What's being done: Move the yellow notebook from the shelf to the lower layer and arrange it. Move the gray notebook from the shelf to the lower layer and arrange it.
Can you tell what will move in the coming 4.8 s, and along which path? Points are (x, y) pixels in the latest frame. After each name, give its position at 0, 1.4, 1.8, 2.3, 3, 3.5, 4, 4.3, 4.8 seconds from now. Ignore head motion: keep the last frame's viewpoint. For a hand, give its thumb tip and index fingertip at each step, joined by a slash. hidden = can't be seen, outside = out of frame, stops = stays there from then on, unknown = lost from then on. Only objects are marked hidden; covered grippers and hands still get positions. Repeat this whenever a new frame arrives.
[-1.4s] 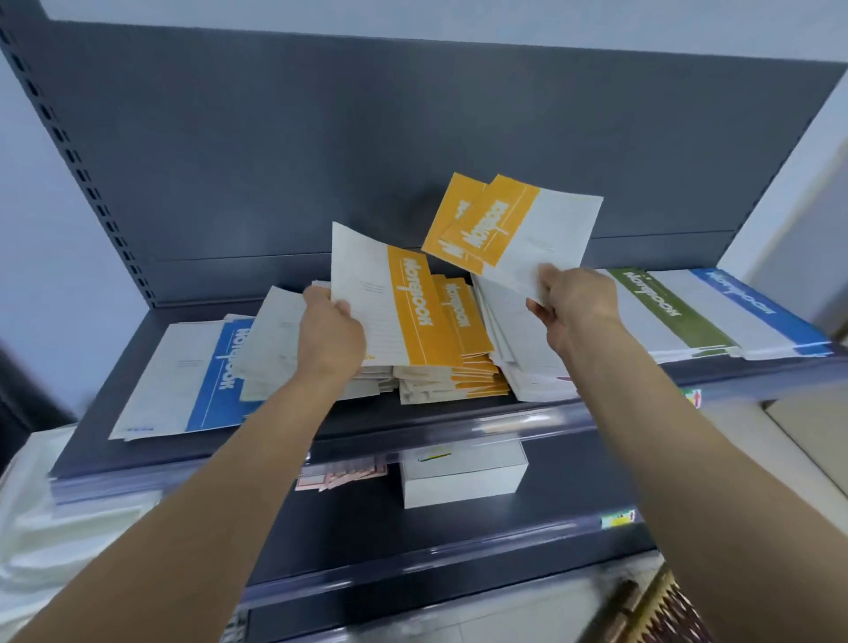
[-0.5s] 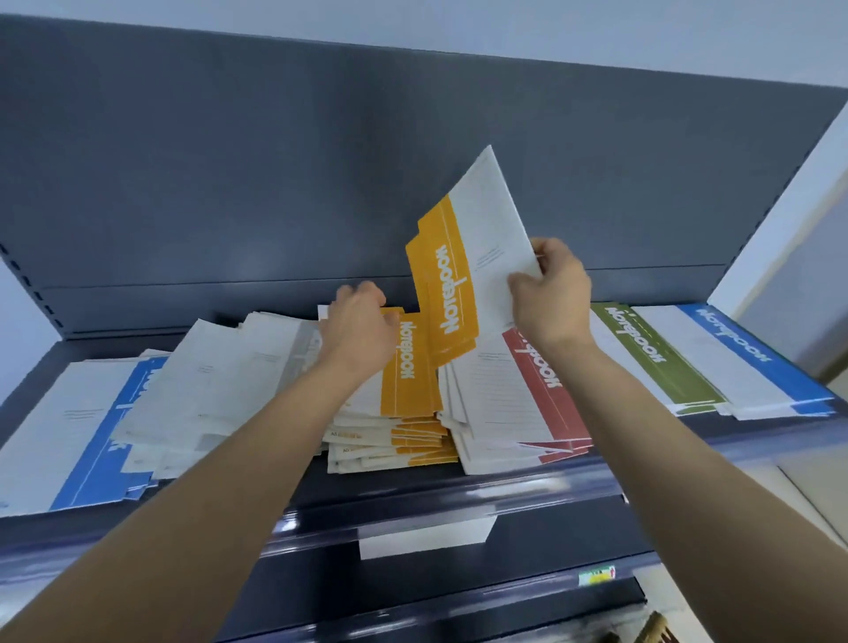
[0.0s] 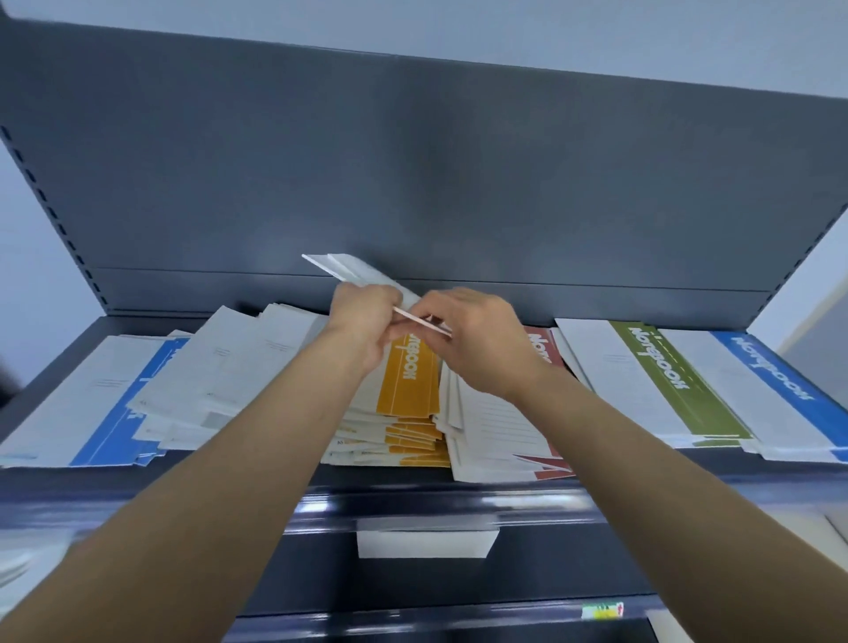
bunch of yellow and white notebooks: (378, 285) (367, 371) (365, 371) (365, 371) hidden hidden hidden hidden hidden
left hand: (402, 297)/(392, 292) (321, 343)/(353, 334) (328, 285)/(356, 277) (252, 223)/(291, 197) unknown
right hand: (412, 324)/(409, 316) (439, 272)/(423, 269) (419, 247)/(421, 232) (357, 212)/(388, 163) unknown

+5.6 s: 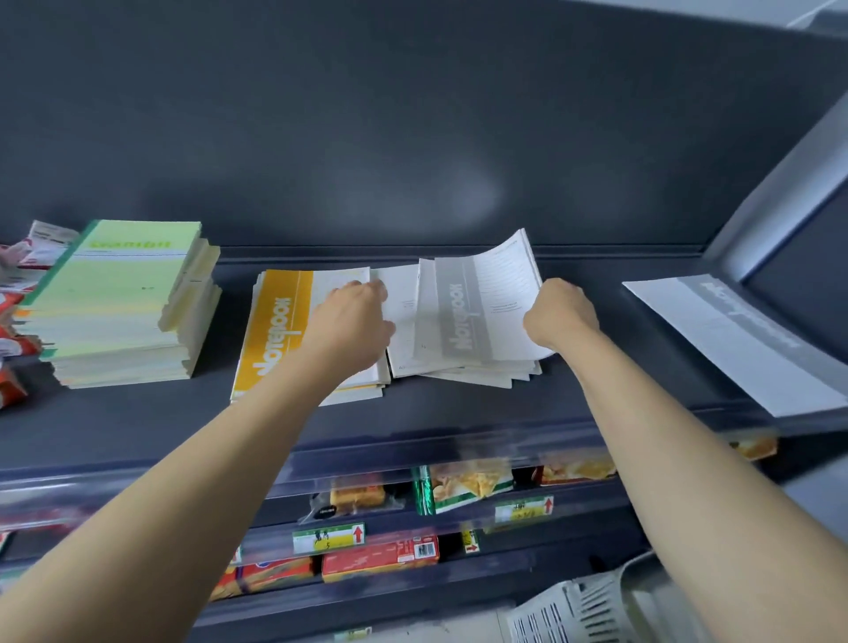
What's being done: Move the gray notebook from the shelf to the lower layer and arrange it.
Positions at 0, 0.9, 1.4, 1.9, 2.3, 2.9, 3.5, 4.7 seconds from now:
gray notebook: (404, 318) (451, 307) (426, 296) (404, 296) (369, 263) (340, 230) (406, 196) hidden
bunch of gray notebooks: (482, 305) (540, 277) (514, 288) (502, 300) (506, 312) (459, 341) (514, 287) hidden
left hand: (386, 316)/(376, 293) (406, 332)/(411, 328) (379, 316)/(393, 324) (351, 307)/(362, 303) (303, 290)/(313, 276) (277, 262)/(279, 254) (332, 241)/(346, 242) unknown
right hand: (552, 320)/(546, 319) (594, 294)/(598, 285) (578, 297)/(570, 294) (578, 294)/(572, 294) (545, 227)/(511, 243) (501, 315)/(537, 310) (574, 241)/(572, 237) unknown

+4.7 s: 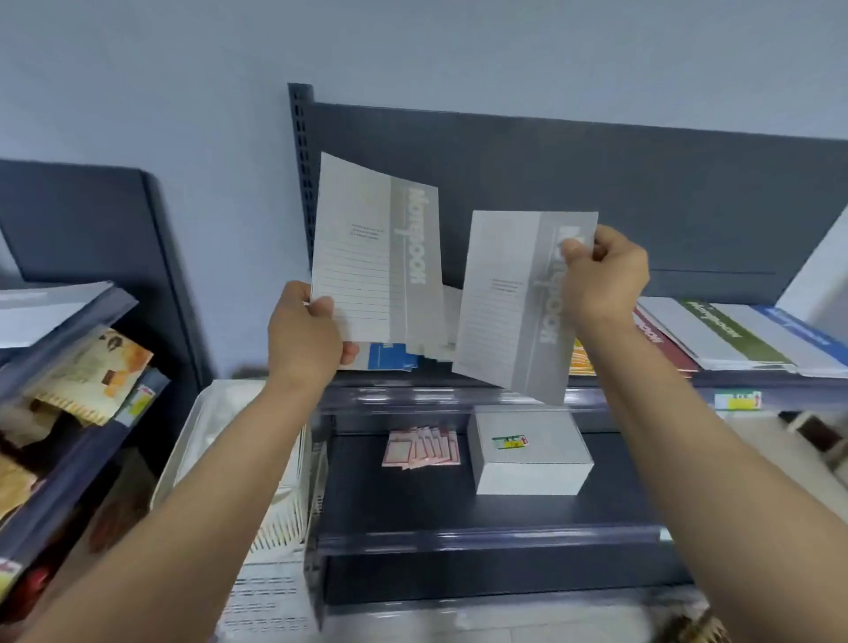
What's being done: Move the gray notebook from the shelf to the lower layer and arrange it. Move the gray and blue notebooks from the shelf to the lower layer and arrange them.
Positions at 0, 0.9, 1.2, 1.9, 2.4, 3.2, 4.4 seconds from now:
gray notebook: (379, 256) (461, 293) (461, 312) (467, 339) hidden hidden hidden
bunch of gray notebooks: (522, 302) (570, 256) (537, 263) (502, 272) (503, 262) (465, 317) hidden
left hand: (312, 297)/(323, 300) (422, 308)/(428, 305) (432, 318)/(423, 321) (461, 287)/(462, 294) (415, 311)/(421, 313) (423, 279)/(424, 276) (205, 290)/(193, 280)
right hand: (573, 246)/(572, 262) (607, 220)/(600, 226) (567, 230)/(559, 229) (527, 238)/(523, 246) (537, 231)/(534, 238) (485, 269)/(489, 267) (252, 243)/(234, 210)

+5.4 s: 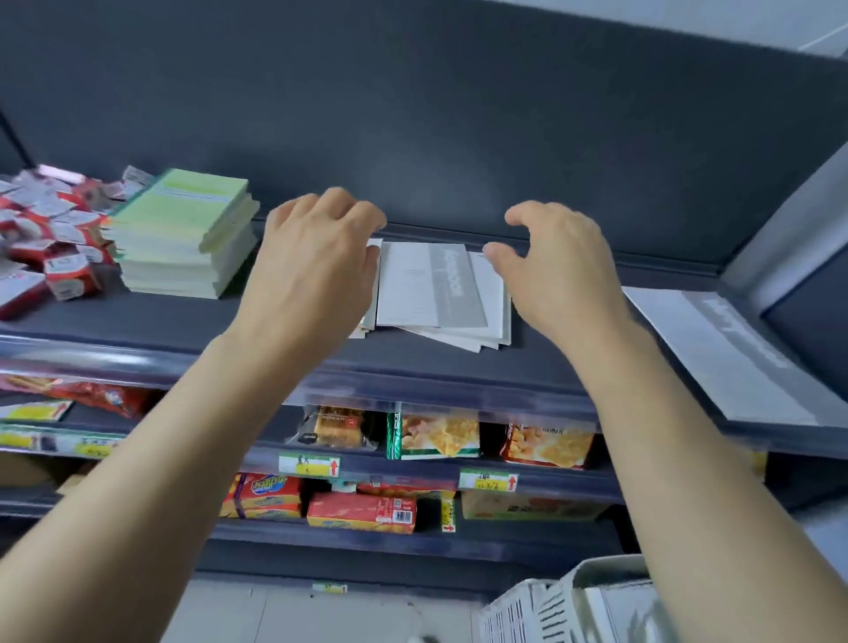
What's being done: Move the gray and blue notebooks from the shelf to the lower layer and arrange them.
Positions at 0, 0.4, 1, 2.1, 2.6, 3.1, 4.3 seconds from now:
gray notebook: (429, 284) (429, 284) (429, 284) (376, 223) (402, 213) (469, 182) hidden
blue and white notebook: (493, 298) (493, 298) (493, 298) (467, 287) (497, 270) (584, 230) hidden
left hand: (360, 245)/(365, 226) (388, 268)/(384, 251) (383, 285)/(375, 273) (326, 237)/(320, 222) (349, 231)/(344, 219) (407, 202)/(407, 189) unknown
right hand: (496, 240)/(512, 228) (480, 268)/(491, 265) (427, 306)/(474, 284) (504, 295)/(511, 287) (546, 263)/(553, 247) (656, 235)/(657, 225) unknown

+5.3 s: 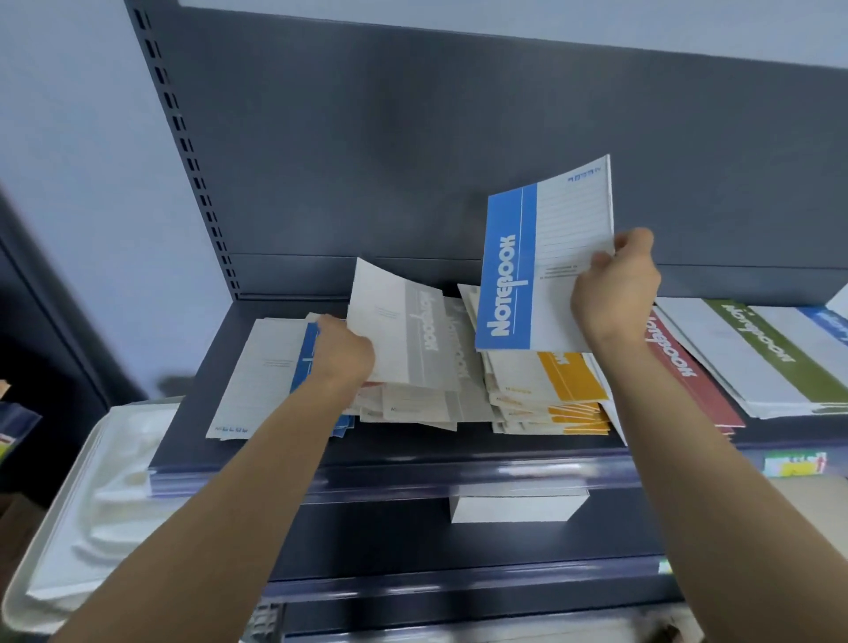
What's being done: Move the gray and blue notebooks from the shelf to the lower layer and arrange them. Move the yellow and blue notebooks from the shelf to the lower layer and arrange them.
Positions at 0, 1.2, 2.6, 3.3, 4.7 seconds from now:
gray notebook: (403, 329) (425, 361) stops
blue and white notebook: (543, 262) (256, 337) hidden hidden hidden
left hand: (353, 342)/(352, 326) (166, 354)/(180, 361) unknown
right hand: (607, 253)/(615, 240) (277, 205)/(252, 187) outside unknown

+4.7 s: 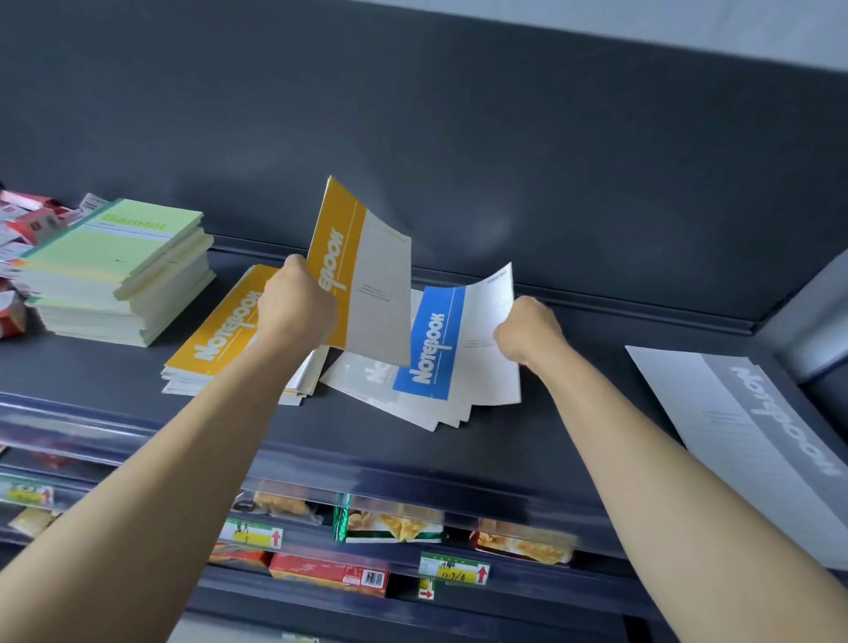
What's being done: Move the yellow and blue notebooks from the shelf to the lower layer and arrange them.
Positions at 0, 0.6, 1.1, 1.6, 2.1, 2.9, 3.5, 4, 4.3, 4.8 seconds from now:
yellow and white notebook: (360, 274) (489, 276) outside hidden hidden hidden hidden hidden hidden hidden
blue and white notebook: (461, 341) (644, 318) hidden hidden hidden hidden hidden hidden hidden hidden
left hand: (308, 293)/(303, 269) (424, 268)/(431, 269) outside unknown
right hand: (510, 333)/(512, 324) (728, 346)/(732, 310) unknown

